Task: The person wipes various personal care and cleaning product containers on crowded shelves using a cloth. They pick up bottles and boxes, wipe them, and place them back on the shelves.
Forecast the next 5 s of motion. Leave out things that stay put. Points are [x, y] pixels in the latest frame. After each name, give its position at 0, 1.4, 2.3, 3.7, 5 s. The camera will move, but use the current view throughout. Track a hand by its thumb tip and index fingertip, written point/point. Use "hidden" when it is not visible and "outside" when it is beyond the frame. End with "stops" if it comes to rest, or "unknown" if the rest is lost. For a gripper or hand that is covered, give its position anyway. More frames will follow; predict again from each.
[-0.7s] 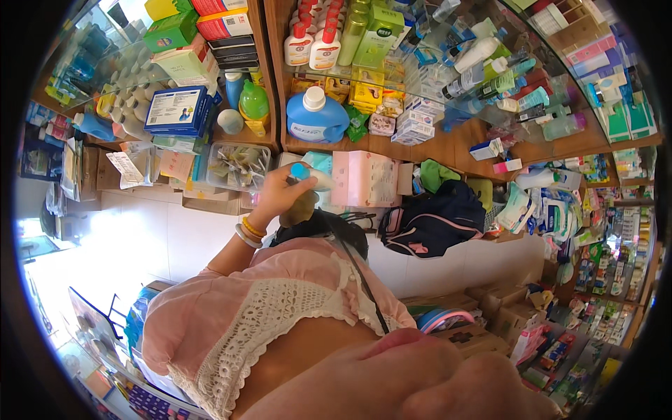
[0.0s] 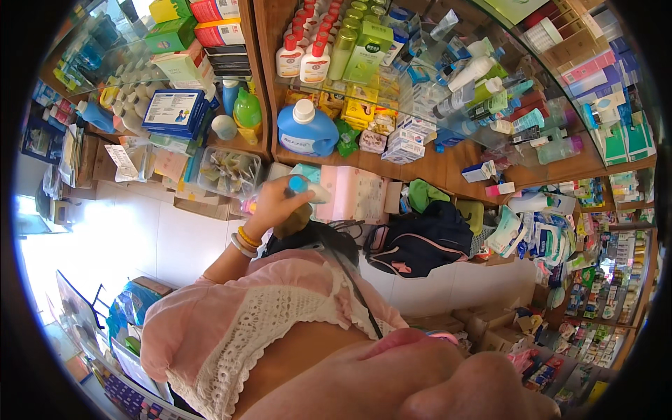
white bottle with blue cap: [309, 189] [304, 190] [307, 183] [301, 173] [298, 175]
olive cloth: [294, 220] [297, 222] [303, 216] [292, 205] [289, 207]
light green carton: [368, 52] [368, 52] [368, 52] [368, 52] [395, 70]
white jar with blue lid: [395, 44] [395, 44] [396, 40] [429, 47] hidden
left hand: [310, 193]/[304, 184] [306, 196]/[298, 183] [309, 187]/[300, 178] [304, 179]/[294, 170] [301, 181]/[293, 167]
right hand: [388, 301]/[391, 299] [421, 73]/[435, 55] [393, 41]/[408, 39] [379, 71]/[389, 44] [387, 21]/[393, 9]

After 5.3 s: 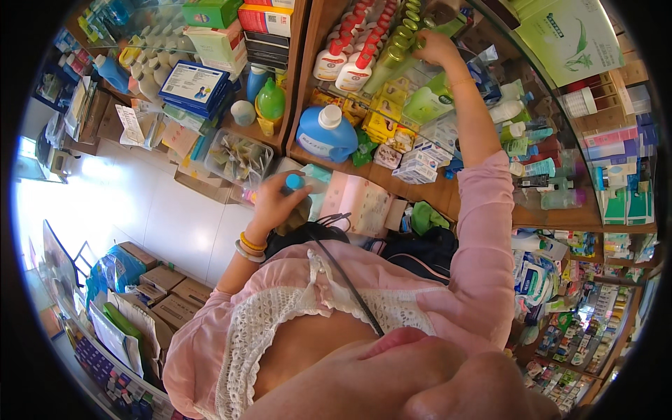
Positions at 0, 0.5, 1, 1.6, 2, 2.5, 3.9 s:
white bottle with blue cap: [303, 184] [304, 182] [297, 184] [298, 182] [293, 180] stops
olive cloth: [294, 216] [294, 215] [289, 214] [289, 212] [285, 210] stops
slim green bottle: [383, 68] [383, 68] [383, 68] [383, 68] [381, 70] [398, 80] [405, 83]
slim green bottle: [410, 57] [431, 52] [424, 48] [432, 52] [444, 44] stops
left hand: [308, 190]/[301, 176] [309, 187]/[301, 175] [301, 187]/[294, 176] [302, 187]/[295, 175] [298, 185]/[291, 173] stops
right hand: [414, 55]/[418, 35] [433, 55]/[445, 41] [428, 41]/[440, 43] [435, 44]/[448, 41] [383, 64]/[390, 42] [402, 70]/[407, 50] [418, 80]/[421, 66]

